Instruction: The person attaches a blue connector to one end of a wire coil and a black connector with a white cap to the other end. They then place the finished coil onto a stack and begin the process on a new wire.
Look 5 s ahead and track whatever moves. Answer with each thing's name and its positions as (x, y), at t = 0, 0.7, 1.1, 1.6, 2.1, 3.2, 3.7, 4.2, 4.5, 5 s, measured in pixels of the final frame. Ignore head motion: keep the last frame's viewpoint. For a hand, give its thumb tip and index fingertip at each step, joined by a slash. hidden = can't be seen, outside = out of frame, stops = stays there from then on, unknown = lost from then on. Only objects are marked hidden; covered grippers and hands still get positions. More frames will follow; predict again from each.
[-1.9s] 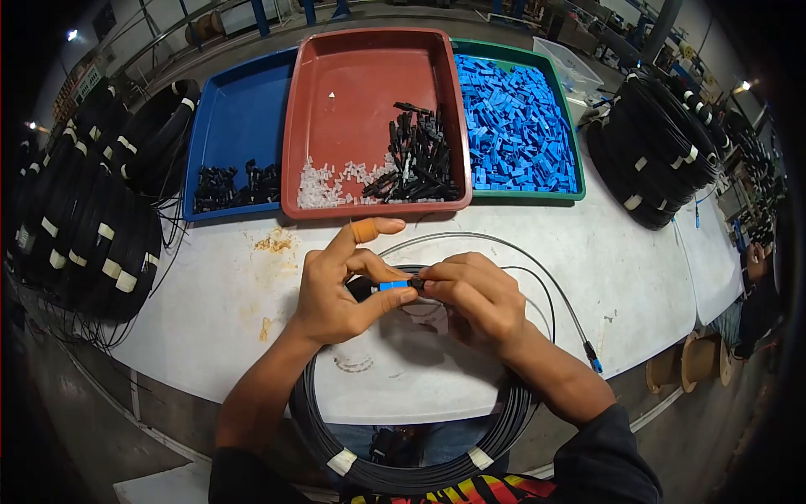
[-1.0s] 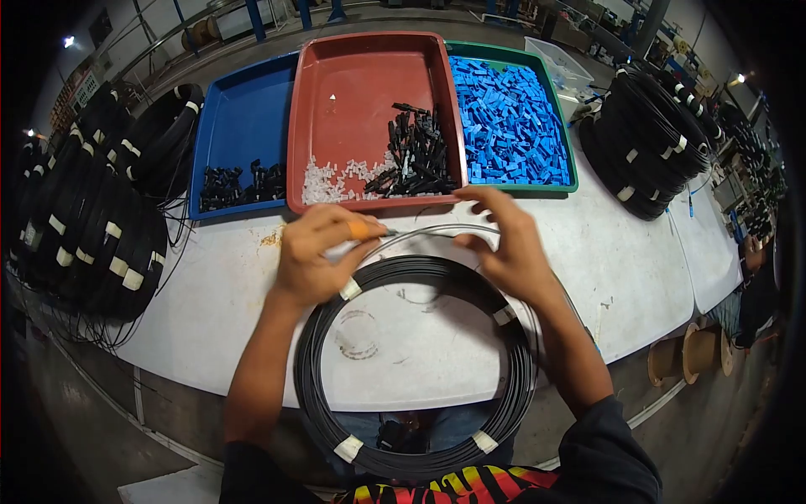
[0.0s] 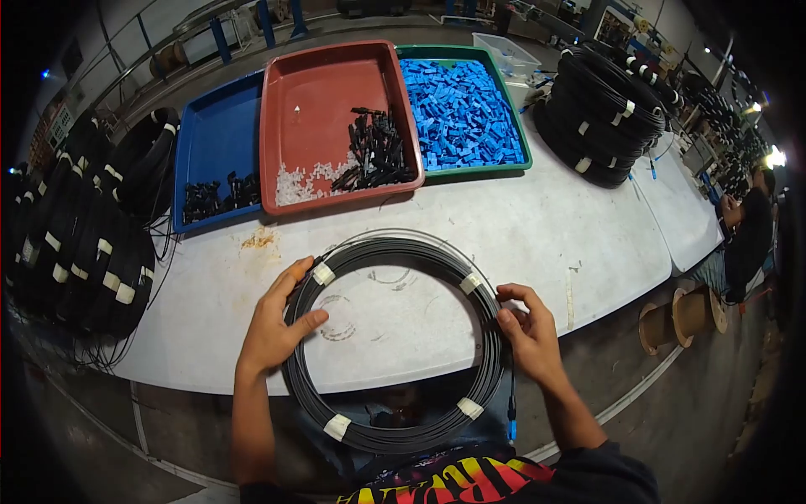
black wire coil with blue connectors: (394, 344) (403, 330) (455, 275) (634, 61) (625, 74) (620, 70) (617, 79) stops
blue connector: (300, 269) (302, 290) (335, 234) (505, 79) (573, 31) (567, 36) hidden hidden hidden hidden
left hand: (329, 316)/(309, 261) (306, 346)/(298, 279) (338, 291)/(333, 223) (557, 28)/outside (575, 47)/(572, 27) (577, 45)/(565, 42) (578, 41)/(566, 39) (407, 104)/(420, 112) (146, 169)/(145, 179) (132, 158)/(126, 180)
right hand: (497, 311)/(499, 288) (479, 375)/(497, 314) (547, 318)/(552, 260) (691, 125)/(691, 97) (662, 107)/(664, 87) (660, 96)/(675, 88) (657, 117)/(664, 105) (579, 156)/(576, 161) (248, 142)/(252, 136) (160, 111)/(170, 89)

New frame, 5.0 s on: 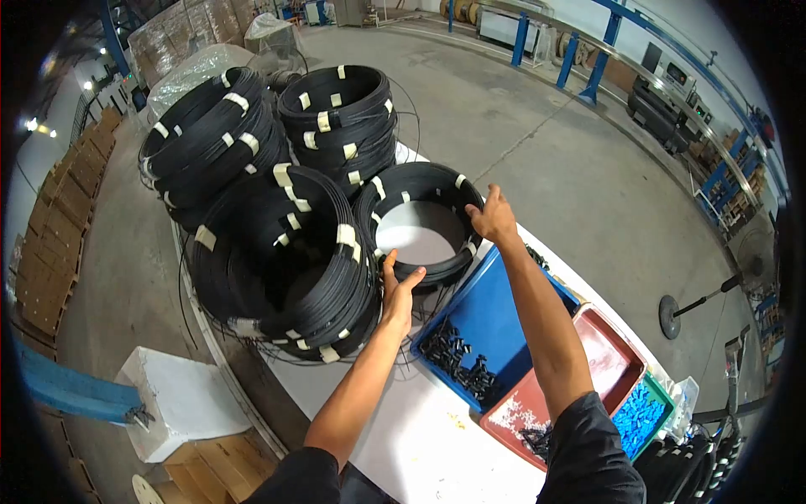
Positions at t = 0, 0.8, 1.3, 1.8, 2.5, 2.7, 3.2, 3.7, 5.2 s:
black wire coil with bare ends: (419, 220) (465, 224) (493, 413) (457, 495) outside outside (433, 497) (434, 503) (444, 497)
left hand: (423, 267)/(396, 251) (442, 264)/(399, 261) (420, 447)/(407, 430) (401, 490)/(421, 475) (419, 476)/(423, 472) (379, 450)/(374, 443) (372, 435)/(370, 425) (411, 468)/(414, 470) (478, 487)/(497, 477)
right hand: (473, 203)/(497, 183) (527, 232)/(550, 193) (579, 428)/(564, 404) outside outside outside (500, 475)/(515, 470) (523, 478)/(530, 475) (508, 447)/(513, 445)

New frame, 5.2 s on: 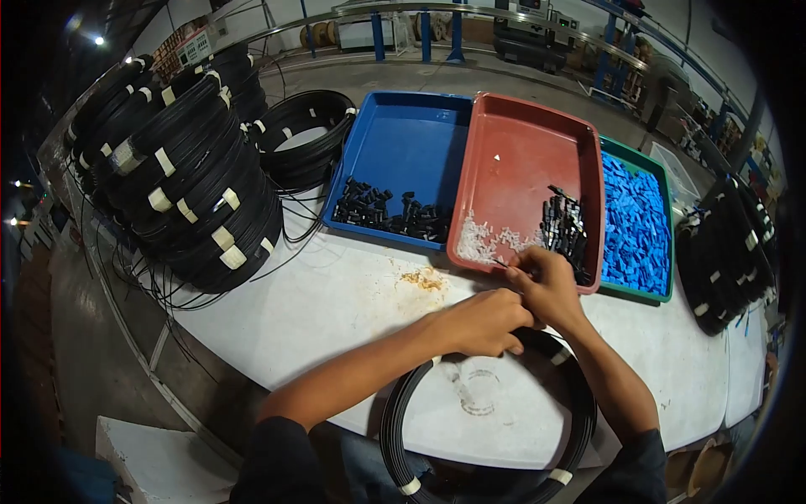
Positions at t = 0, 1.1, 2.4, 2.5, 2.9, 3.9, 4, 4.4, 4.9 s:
left hand: (516, 356)/(531, 328) (380, 191)/(393, 185) (527, 304)/(531, 291) (530, 306)/(533, 295) (526, 312)/(529, 302) (387, 211)/(390, 204) (361, 198)/(369, 191) (390, 196)/(404, 188) (400, 194)/(405, 189)
right hand: (510, 270)/(515, 268) (513, 305)/(515, 300) (567, 309)/(569, 306) (562, 314)/(564, 310) (559, 316)/(560, 312) (557, 316)/(554, 299) (554, 316)/(551, 310) (550, 313)/(549, 316) (550, 317)/(550, 319)

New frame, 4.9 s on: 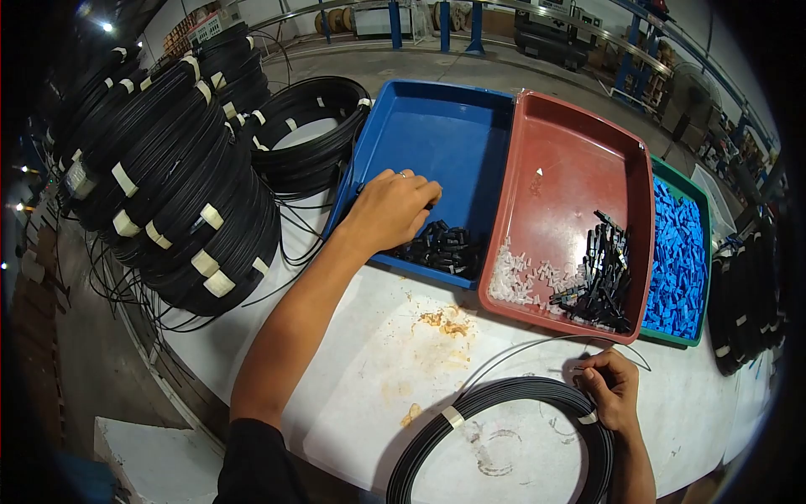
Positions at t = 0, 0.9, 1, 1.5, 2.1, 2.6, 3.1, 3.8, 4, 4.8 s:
black wire coil with bare ends: (500, 466) (528, 483) (527, 481) (535, 478) (533, 479) (539, 482) (530, 482) (534, 484) stops
small black connector: hidden (575, 353) (580, 361) (573, 371) (575, 375) (583, 378) (587, 385) (589, 395) stops
left hand: (423, 212)/(429, 206) (571, 364)/(573, 346) (575, 373)/(577, 355) (563, 382)/(570, 366) (566, 385)/(571, 369) (573, 387)/(578, 377) (576, 393)/(584, 383) (578, 403)/(581, 399) (575, 397)/(575, 393) (572, 404)/(583, 392)
right hand: (584, 370)/(583, 370) (613, 378)/(610, 363) (606, 379)/(603, 365) (601, 389)/(605, 370) (596, 393)/(598, 377) (601, 392)/(601, 380) (608, 392)/(604, 383) (602, 395)/(605, 394) (598, 393)/(602, 392) (589, 396)/(602, 382)

